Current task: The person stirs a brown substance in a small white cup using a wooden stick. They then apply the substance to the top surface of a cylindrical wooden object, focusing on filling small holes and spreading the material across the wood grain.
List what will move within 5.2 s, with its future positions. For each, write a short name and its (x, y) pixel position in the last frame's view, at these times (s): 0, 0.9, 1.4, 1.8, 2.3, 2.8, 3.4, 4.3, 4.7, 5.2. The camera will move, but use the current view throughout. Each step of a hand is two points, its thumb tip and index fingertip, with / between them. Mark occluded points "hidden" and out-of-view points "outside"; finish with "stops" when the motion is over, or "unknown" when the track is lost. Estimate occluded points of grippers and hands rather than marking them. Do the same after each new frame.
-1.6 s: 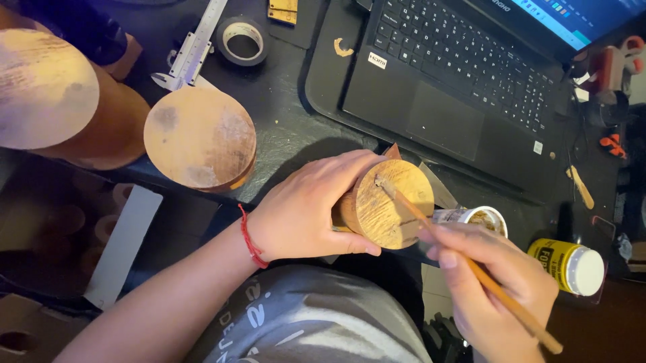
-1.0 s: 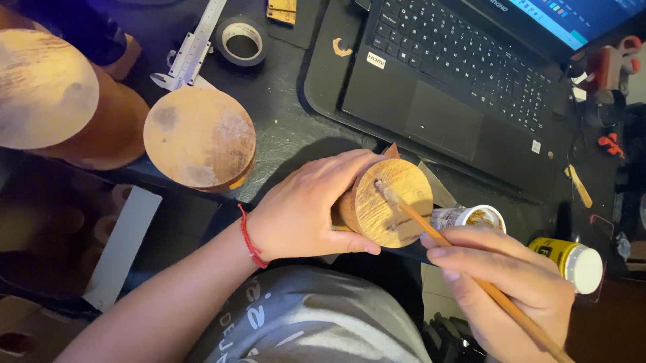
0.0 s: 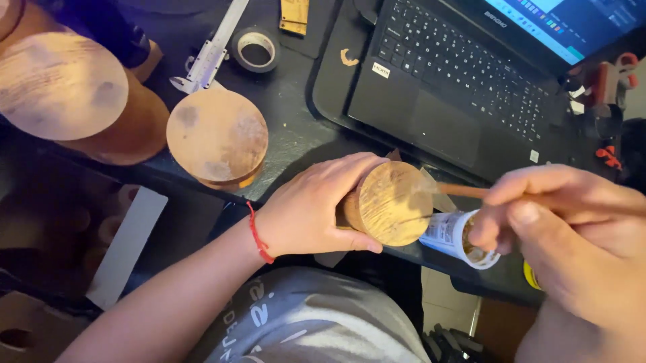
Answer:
orange wooden-handled paintbrush: (535, 201) (519, 183) (512, 211) (514, 180) (515, 175) (471, 145) (514, 186) (507, 172) (502, 140) (475, 119)
right hand: (519, 204)/(491, 194) (475, 175)/(458, 175) (468, 200)/(442, 199) (464, 167)/(439, 181) (490, 159)/(460, 176) (455, 137)/(440, 155) (482, 180)/(454, 186) (489, 158)/(461, 167) (472, 130)/(445, 159) (451, 110)/(440, 140)

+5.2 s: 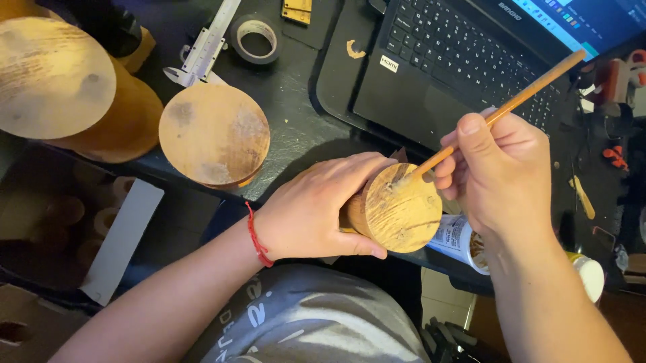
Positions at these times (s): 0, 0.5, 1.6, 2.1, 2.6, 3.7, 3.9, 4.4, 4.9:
orange wooden-handled paintbrush: (489, 120) (525, 155) (527, 162) (559, 218) (501, 347) (471, 306) (474, 303) (499, 293) (500, 292)
wooden cylinder with cracked yellowish top: (399, 209) (398, 208) (397, 207) (399, 208) (409, 214) (409, 220) stops
left hand: (383, 262)/(391, 164) (385, 264)/(393, 163) (382, 261)/(391, 160) (382, 261)/(395, 164) (401, 268)/(410, 164) (402, 270)/(420, 180) (400, 269)/(415, 180) stops
right hand: (463, 110)/(449, 142) (481, 150)/(467, 154) (468, 166)/(456, 170) (524, 219)/(512, 199) outside/(494, 353) (470, 317)/(445, 266) (474, 311)/(449, 265) (486, 297)/(474, 272) (472, 284)/(458, 269)

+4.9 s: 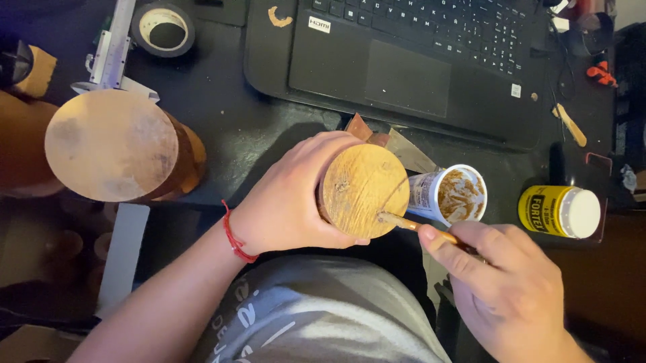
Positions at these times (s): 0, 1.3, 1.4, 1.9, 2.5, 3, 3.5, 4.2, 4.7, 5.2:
orange wooden-handled paintbrush: (472, 248) (490, 239) (491, 240) (523, 212) (487, 251) (464, 249) (460, 245) (478, 247) (489, 243) (496, 230)
right hand: (446, 244)/(426, 233) (451, 239)/(435, 221) (413, 228)/(457, 242) (461, 249)/(453, 261) (477, 260)/(433, 225) (464, 255)/(414, 222) (440, 238)/(415, 224) (439, 244)/(427, 237) (461, 250)/(428, 225) (431, 245)/(425, 239)

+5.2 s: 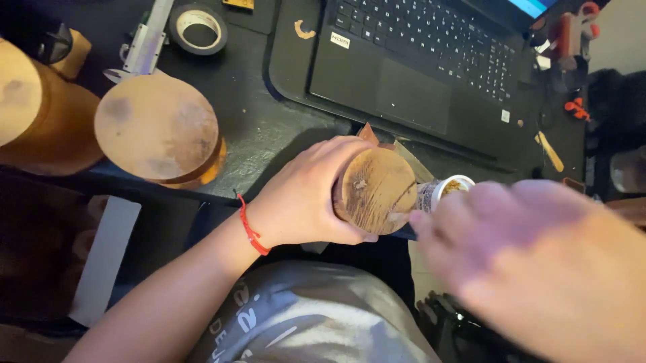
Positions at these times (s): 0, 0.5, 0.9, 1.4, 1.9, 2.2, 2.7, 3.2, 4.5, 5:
orange wooden-handled paintbrush: (500, 224) (481, 241) (473, 248) (468, 250) (465, 255) (462, 258) (484, 247) (507, 302) (510, 102) (498, 97)
left hand: (370, 241)/(377, 151) (370, 242)/(374, 148) (370, 240)/(376, 147) (369, 240)/(375, 150) (370, 242)/(373, 150) (369, 242)/(374, 150) (371, 242)/(375, 152) (387, 235)/(371, 151) (384, 238)/(386, 148) (382, 239)/(386, 148)
right hand: (440, 237)/(435, 232) (485, 244)/(440, 221) (472, 255)/(432, 223) (459, 237)/(429, 248) (446, 252)/(420, 222) (444, 259)/(424, 223) (484, 256)/(434, 220) (531, 339)/(503, 312) (469, 104)/(450, 127) (471, 97)/(454, 118)

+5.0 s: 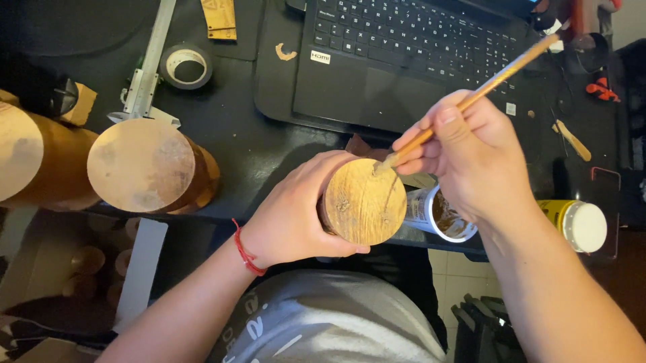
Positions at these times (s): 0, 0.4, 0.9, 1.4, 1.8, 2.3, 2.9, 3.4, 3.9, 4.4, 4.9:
orange wooden-handled paintbrush: (467, 103) (472, 98) (500, 150) (487, 182) (490, 166) (496, 173) (446, 96) (410, 101) (416, 104) (481, 96) (496, 144)
right hand: (439, 105)/(426, 127) (431, 110)/(421, 131) (414, 156)/(412, 159) (396, 178)/(399, 175) (393, 173)/(395, 169) (414, 180)/(402, 163) (417, 109)/(413, 130) (389, 110)/(391, 132) (389, 109)/(407, 131) (429, 126)/(429, 133) (412, 164)/(413, 156)

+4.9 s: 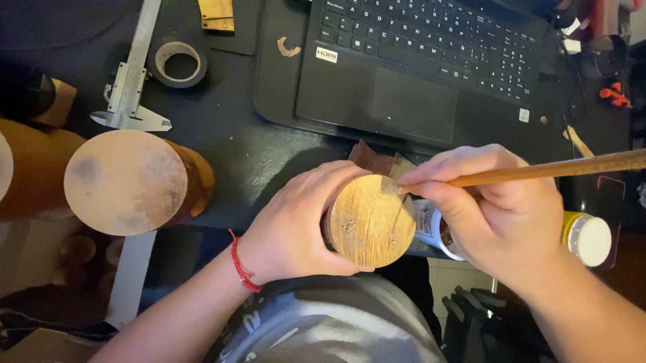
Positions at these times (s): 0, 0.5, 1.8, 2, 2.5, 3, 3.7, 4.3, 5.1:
orange wooden-handled paintbrush: (525, 172) (526, 152) (423, 108) (395, 110) (528, 157) (464, 324) (435, 289) (451, 273) (453, 290)
left hand: (363, 270)/(367, 175) (369, 270)/(369, 177) (366, 269)/(366, 170) (366, 270)/(370, 169) (367, 271)/(367, 175) (393, 270)/(360, 182) (381, 277)/(375, 182) stops
right hand: (427, 186)/(428, 176) (449, 174)/(446, 170) (396, 129)/(399, 151) (374, 127)/(390, 149) (477, 162)/(472, 167) (451, 326)/(460, 328) (415, 302)/(400, 253) (453, 285)/(413, 251) (446, 297)/(401, 259)

